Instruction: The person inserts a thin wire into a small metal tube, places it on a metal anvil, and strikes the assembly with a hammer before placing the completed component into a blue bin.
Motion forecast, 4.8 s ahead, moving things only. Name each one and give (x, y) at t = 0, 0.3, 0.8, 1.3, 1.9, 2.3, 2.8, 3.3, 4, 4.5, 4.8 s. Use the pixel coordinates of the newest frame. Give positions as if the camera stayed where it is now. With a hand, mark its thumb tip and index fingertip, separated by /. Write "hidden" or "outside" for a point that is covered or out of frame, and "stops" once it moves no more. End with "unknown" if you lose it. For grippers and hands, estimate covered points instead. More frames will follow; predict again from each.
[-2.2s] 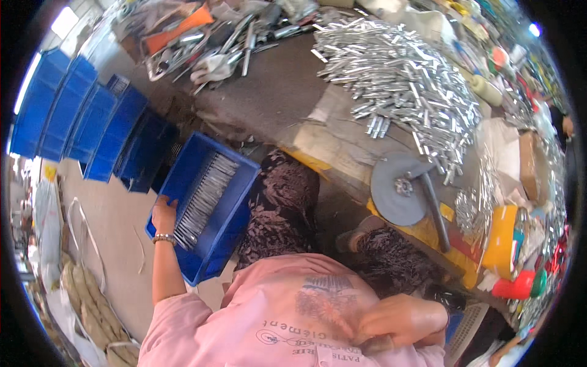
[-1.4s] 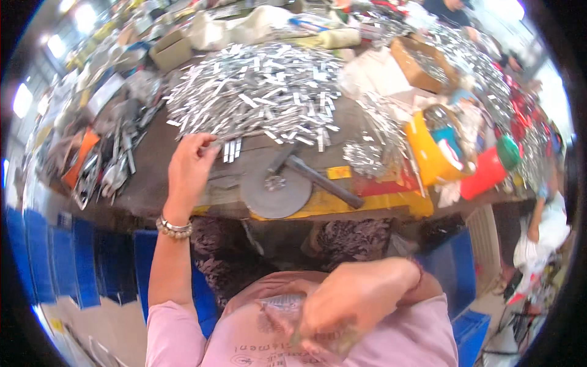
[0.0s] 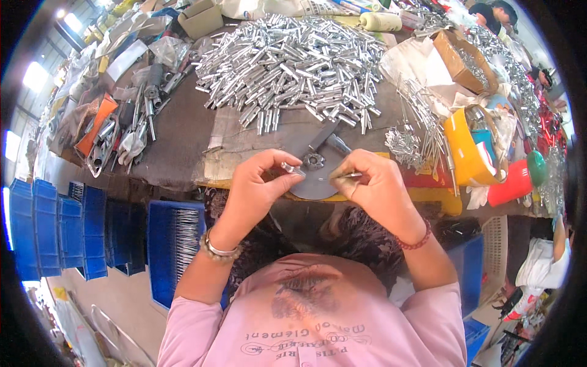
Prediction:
dark-handled hammer: (338, 145) (338, 145) (338, 145) (338, 145) (338, 145) (338, 145) (338, 145) (338, 145) (334, 182) (348, 154) (348, 154)
small metal tube: (292, 169) (289, 176) (296, 177) (295, 178) (296, 178) (301, 177) (302, 177) (304, 177) (297, 176) (299, 180) (296, 182)
thin metal wire: (347, 175) (324, 181) (316, 177) (316, 179) (327, 177) (327, 177) (325, 177) (322, 177) (338, 175) (318, 182) (313, 206)
left hand: (297, 180)/(296, 164) (287, 181)/(286, 171) (290, 183)/(290, 171) (287, 184)/(288, 174) (291, 183)/(289, 174) (294, 183)/(292, 173) (295, 182)/(294, 173) (295, 181)/(294, 173) (294, 184)/(291, 173) (292, 186)/(292, 175) (289, 186)/(291, 169)
right hand: (339, 180)/(338, 180) (344, 186)/(343, 184) (334, 179)/(334, 179) (340, 174)/(338, 170) (392, 150)/(389, 145) (350, 166)/(351, 159) (318, 177)/(319, 172) (335, 174)/(329, 158) (353, 202)/(336, 189) (344, 185)/(340, 178) (325, 226)/(324, 211)

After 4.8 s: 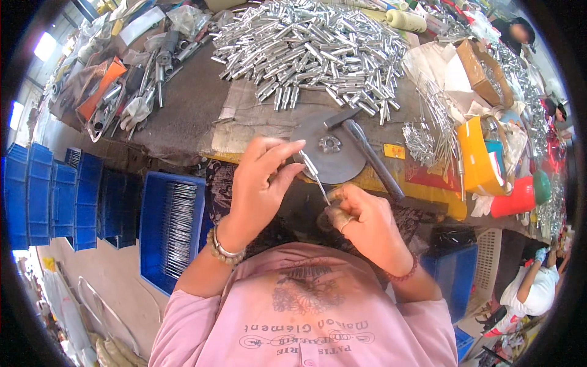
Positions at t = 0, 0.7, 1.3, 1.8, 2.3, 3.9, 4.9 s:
small metal tube: (308, 163) (252, 159) (175, 198) hidden hidden hidden hidden
thin metal wire: (323, 191) (271, 199) (188, 202) hidden hidden hidden hidden
small metal tube: hidden hidden hidden hidden hidden (284, 128) (300, 153)
left hand: (300, 167)/(306, 149) (261, 179)/(240, 143) (180, 201)/(169, 199) (180, 187)/(169, 187) (164, 187)/(160, 186) (285, 131)/(287, 118) (298, 157)/(297, 147)
right hand: (333, 213)/(333, 198) (337, 198)/(331, 178) (332, 174)/(336, 148) (335, 172)/(338, 150) (333, 171)/(332, 158) (419, 113)/(422, 97) (348, 165)/(350, 168)

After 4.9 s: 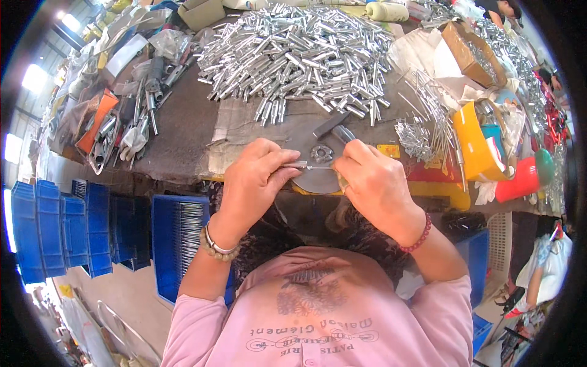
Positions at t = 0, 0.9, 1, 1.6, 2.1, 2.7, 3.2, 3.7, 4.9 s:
dark-handled hammer: (344, 136) (344, 136) (344, 136) (344, 136) (347, 138) (350, 141) (339, 168) (335, 173) (353, 136)
thin metal wire: (320, 168) (318, 169) (328, 170) (331, 169) (331, 168) (331, 168) (322, 166) (339, 161) (307, 207)
left hand: (293, 169)/(291, 159) (290, 173)/(288, 163) (291, 173)/(289, 163) (294, 172)/(291, 165) (295, 171)/(294, 162) (296, 171)/(296, 162) (294, 170)/(294, 160) (293, 171)/(293, 161) (294, 192)/(279, 161)
right hand: (343, 171)/(346, 174) (349, 170)/(347, 166) (385, 142)/(381, 140) (358, 159)/(357, 151) (318, 165)/(317, 159) (369, 166)/(362, 138) (364, 189)/(349, 172) (358, 196)/(345, 184) (314, 232)/(308, 220)

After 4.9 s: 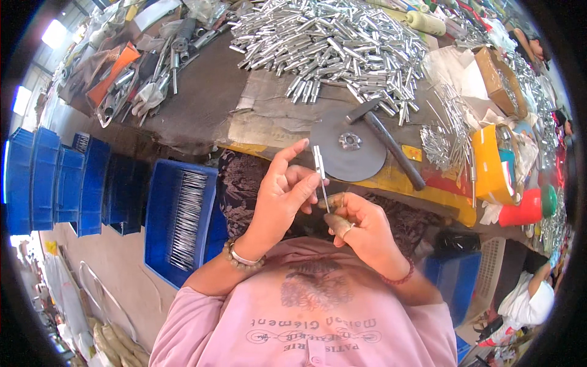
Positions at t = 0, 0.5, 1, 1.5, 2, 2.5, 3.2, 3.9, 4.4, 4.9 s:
small metal tube: (318, 161) (197, 167) (185, 177) hidden hidden hidden hidden hidden hidden hidden
thin metal wire: (325, 195) (218, 192) hidden hidden hidden hidden hidden hidden hidden hidden
small metal tube: hidden hidden hidden hidden hidden hidden (336, 147) (331, 154) stops
thin metal wire: hidden hidden hidden hidden hidden hidden (379, 149) (350, 158) (347, 160) (356, 161)
left hand: (315, 177)/(304, 143) (203, 177)/(189, 165) (188, 178)/(179, 178) (187, 173)/(178, 172) (239, 96)/(239, 84) (280, 95)/(283, 78) (328, 153)/(327, 145) (319, 159)/(323, 148) (317, 161)/(321, 151) (314, 159)/(321, 149)
right hand: (327, 221)/(322, 208) (376, 162)/(377, 141) (371, 163)/(381, 141) (372, 167)/(375, 149) (356, 173)/(357, 159) (439, 129)/(440, 115) (380, 153)/(380, 146) (371, 169)/(372, 170) (374, 165)/(370, 161) (444, 128)/(438, 125)

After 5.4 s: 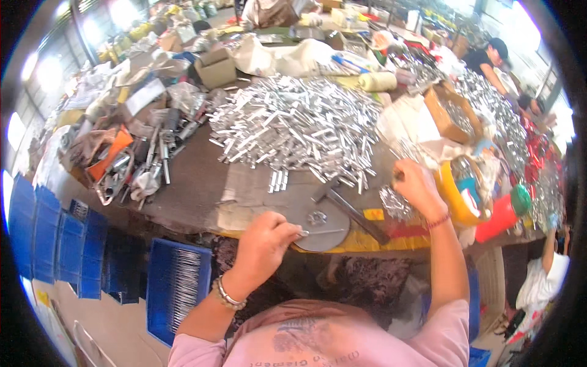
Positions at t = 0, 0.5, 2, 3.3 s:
dark-handled hammer: (349, 211) (349, 211) (332, 218) (339, 209)
small metal tube: (302, 233) (302, 226) (301, 226) (254, 234)
thin metal wire: (326, 231) (330, 225) (321, 226) (267, 269)
left hand: (292, 234)/(293, 227) (294, 231)/(295, 222) (291, 231)/(292, 223) (257, 248)/(238, 223)
right hand: (397, 180)/(397, 174) (321, 224)/(310, 197) (345, 236)/(336, 221) (321, 261)/(317, 251)

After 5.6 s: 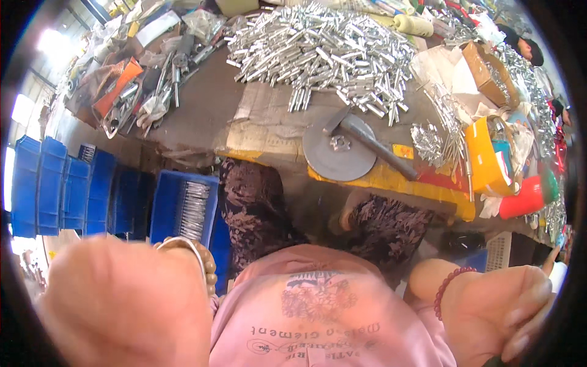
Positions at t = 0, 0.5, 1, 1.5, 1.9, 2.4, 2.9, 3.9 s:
small metal tube: hidden hidden (287, 101) (311, 151) (312, 156) stops
thin metal wire: hidden hidden hidden (419, 127) (336, 157) (335, 158) (333, 158) (347, 162)
left hand: outside/(95, 341) (281, 100)/(280, 89) (286, 106)/(286, 98) (303, 156)/(311, 146) (309, 164)/(311, 152) (309, 163)/(310, 152) (312, 165)/(311, 154) (310, 165)/(310, 157)

